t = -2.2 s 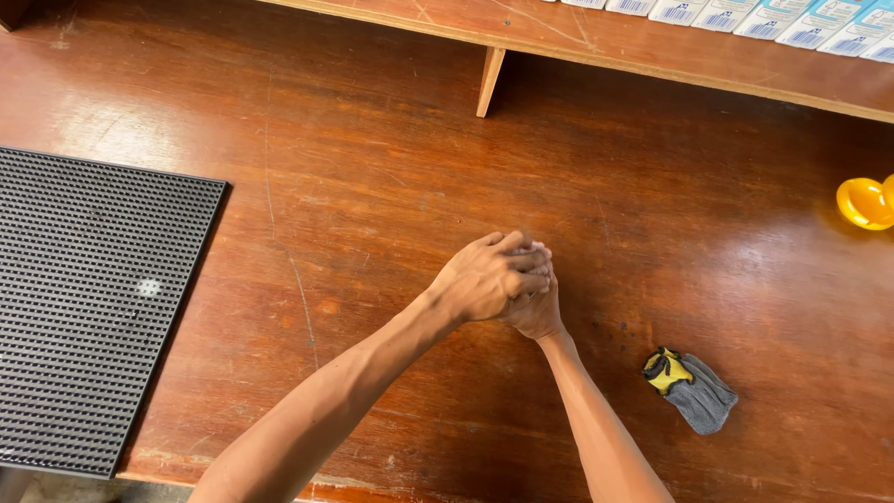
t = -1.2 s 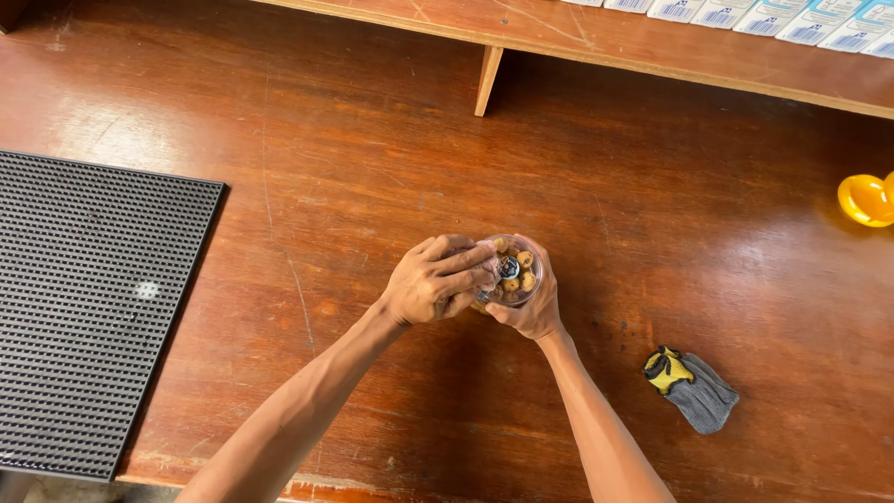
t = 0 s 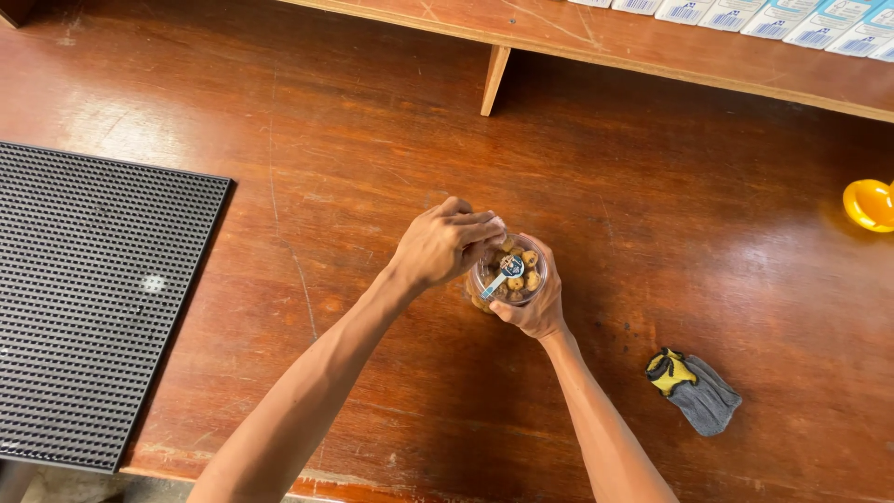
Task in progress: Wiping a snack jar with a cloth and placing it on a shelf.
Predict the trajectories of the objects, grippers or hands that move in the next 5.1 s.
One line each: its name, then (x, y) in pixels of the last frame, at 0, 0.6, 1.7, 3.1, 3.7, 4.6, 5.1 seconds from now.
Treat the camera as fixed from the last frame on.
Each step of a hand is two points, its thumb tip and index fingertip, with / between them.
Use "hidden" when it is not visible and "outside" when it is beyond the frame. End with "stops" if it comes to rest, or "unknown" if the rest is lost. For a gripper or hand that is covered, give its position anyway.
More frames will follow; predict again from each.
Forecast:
clear plastic snack jar: (508, 275) (520, 283) (533, 275) (531, 278) (537, 279) (522, 274) (523, 272)
small pink cloth: (496, 228) (533, 236) (531, 240) (531, 233) (535, 235) (521, 222) (519, 227)
left hand: (485, 240)/(502, 231) (525, 270)/(534, 268) (529, 278)/(529, 278) (525, 266)/(532, 270) (530, 273)/(530, 277) (519, 257)/(519, 262) (510, 259)/(515, 267)

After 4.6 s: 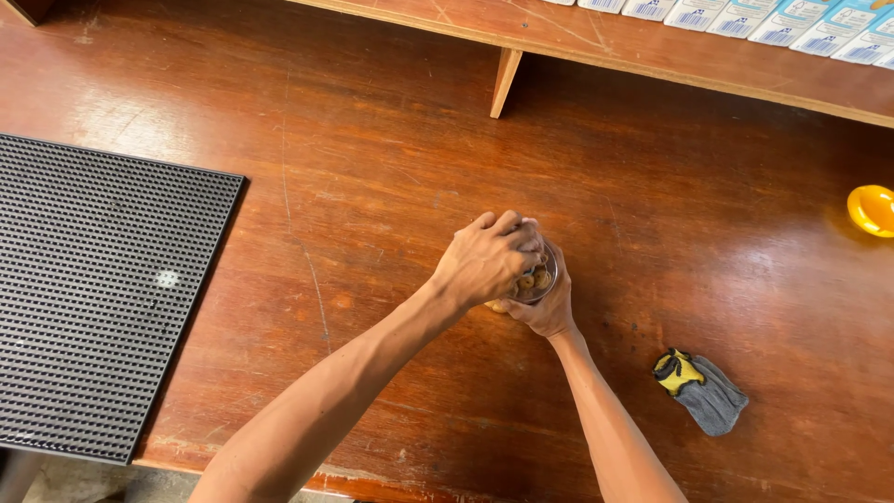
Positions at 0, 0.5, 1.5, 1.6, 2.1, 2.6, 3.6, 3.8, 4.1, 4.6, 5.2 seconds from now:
clear plastic snack jar: (531, 277) (532, 275) (527, 274) (527, 274) (529, 274) (538, 280) (544, 283) (535, 283) (539, 294) (540, 287) (523, 277)
small pink cloth: (531, 225) (529, 230) (519, 255) (519, 255) (523, 254) (531, 249) (545, 239) (538, 234) (554, 253) (548, 236) (513, 237)
left hand: (528, 259)/(528, 264) (519, 260)/(524, 269) (511, 277)/(504, 281) (513, 276)/(502, 278) (516, 277)/(510, 279) (535, 280)/(531, 283) (543, 280)/(543, 282) (532, 270)/(538, 271) (541, 283)/(551, 283) (542, 272)/(555, 273) (497, 257)/(519, 247)

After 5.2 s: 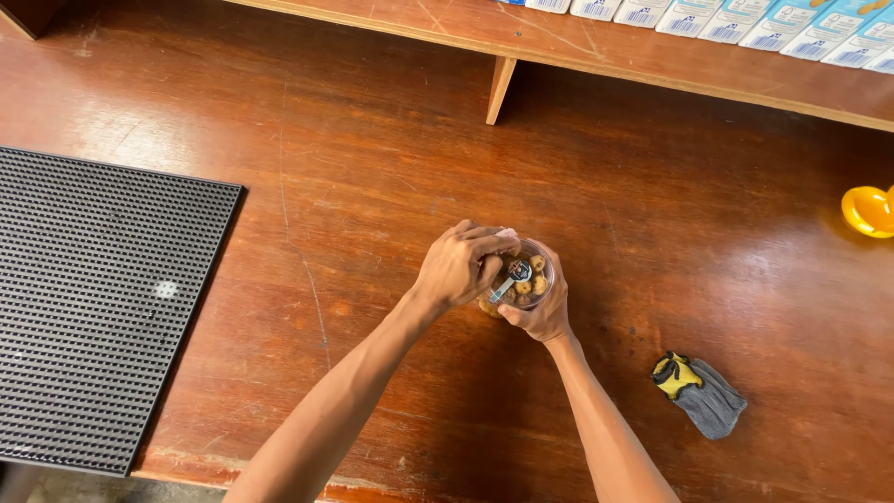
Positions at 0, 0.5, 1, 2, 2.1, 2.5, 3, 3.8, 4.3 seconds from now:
clear plastic snack jar: (520, 277) (515, 266) (517, 254) (512, 298) (516, 288) (513, 292) (514, 288) (517, 283) (519, 294)
small pink cloth: (508, 238) (482, 230) (513, 254) (516, 248) (522, 261) (535, 264) (549, 259) (554, 274) (546, 266)
left hand: (493, 257)/(515, 248) (474, 263)/(472, 218) (505, 331)/(522, 273) (481, 339)/(517, 257) (487, 356)/(528, 276) (510, 331)/(535, 261) (530, 318)/(547, 257) (539, 336)/(560, 278) (527, 322)/(551, 260)
right hand: (489, 313)/(525, 243) (485, 301)/(525, 235) (533, 252)/(507, 249) (539, 259)/(508, 276) (543, 263)/(512, 278) (551, 261)/(519, 276) (567, 268)/(529, 277) (551, 247)/(505, 251) (554, 249)/(505, 248)

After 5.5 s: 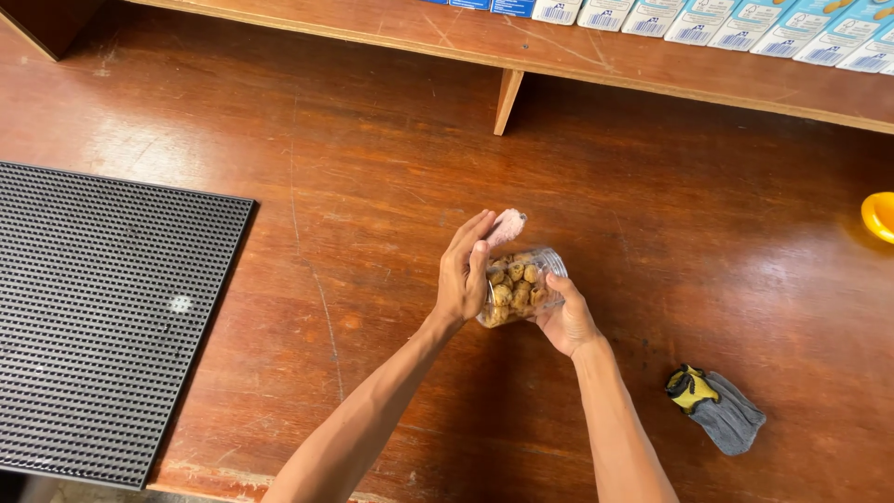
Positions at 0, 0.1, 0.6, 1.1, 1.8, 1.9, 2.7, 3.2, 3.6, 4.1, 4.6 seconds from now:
clear plastic snack jar: (520, 286) (522, 287) (540, 272) (545, 270) (539, 271) (544, 267) (546, 254) (544, 263) (542, 267) (545, 268) (544, 255)
left hand: (481, 243)/(496, 212) (485, 245)/(497, 215) (515, 292)/(495, 235) (528, 316)/(515, 240) (516, 296)/(497, 230) (518, 300)/(499, 240) (517, 288)/(499, 221) (522, 298)/(504, 217) (524, 304)/(506, 222) (522, 290)/(498, 216) (529, 293)/(478, 229)
right hand: (547, 269)/(525, 267) (552, 266)/(528, 261) (582, 257)/(545, 253) (592, 256)/(552, 252) (585, 257)/(548, 251) (590, 258)/(555, 251) (582, 246)/(575, 226) (583, 254)/(568, 229) (582, 256)/(564, 232) (592, 261)/(564, 238) (577, 263)/(563, 240)

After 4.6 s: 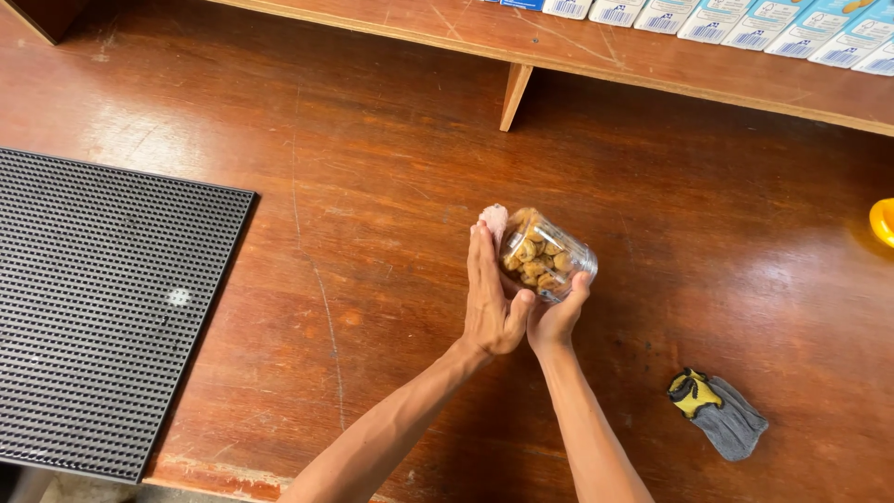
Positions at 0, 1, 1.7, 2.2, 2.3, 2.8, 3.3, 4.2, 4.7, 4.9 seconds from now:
clear plastic snack jar: (546, 257) (550, 271) (529, 290) (527, 285) (528, 280) (528, 263) (535, 258) (531, 268) (548, 282) (544, 286)
small pink cloth: (493, 221) (524, 227) (530, 248) (507, 246) (509, 243) (492, 294) (486, 224) (501, 223) (560, 252) (557, 261)
left hand: (531, 295)/(481, 229) (553, 308)/(544, 237) (516, 250)/(531, 248) (474, 234)/(511, 242) (468, 239)/(505, 245) (476, 239)/(507, 259) (501, 257)/(472, 220) (492, 239)/(493, 214) (551, 317)/(563, 268) (541, 317)/(558, 270)
right hand: (579, 266)/(565, 242) (562, 269)/(578, 243) (558, 285)/(557, 249) (579, 275)/(555, 256) (580, 276)/(559, 252) (546, 277)/(580, 244) (537, 274)/(589, 243) (496, 298)/(568, 227) (506, 302)/(555, 239) (503, 309)/(546, 246)

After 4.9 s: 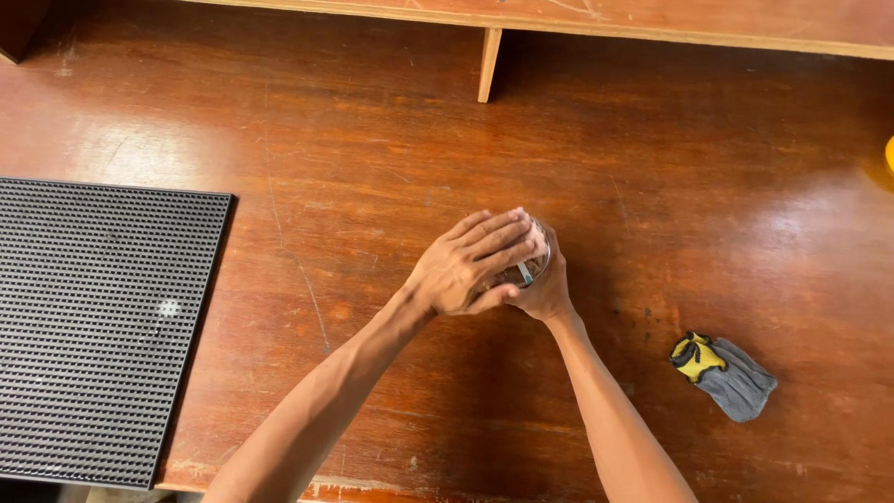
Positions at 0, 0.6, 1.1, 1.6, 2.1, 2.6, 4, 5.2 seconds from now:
small pink cloth: (534, 235) (545, 243) (542, 223) (513, 219) (523, 235) (513, 236) (506, 216) (506, 211)
left hand: (522, 295)/(536, 244) (533, 312)/(549, 259) (539, 288)/(544, 229) (516, 286)/(518, 227) (521, 303)/(527, 251) (514, 301)/(515, 260) (515, 266)/(513, 233) (526, 286)/(505, 249)
right hand: (489, 289)/(527, 219) (490, 287)/(524, 221) (491, 280)/(524, 215) (487, 281)/(520, 221) (479, 287)/(518, 218) (474, 290)/(513, 221) (468, 287)/(509, 218) (470, 283)/(507, 219)

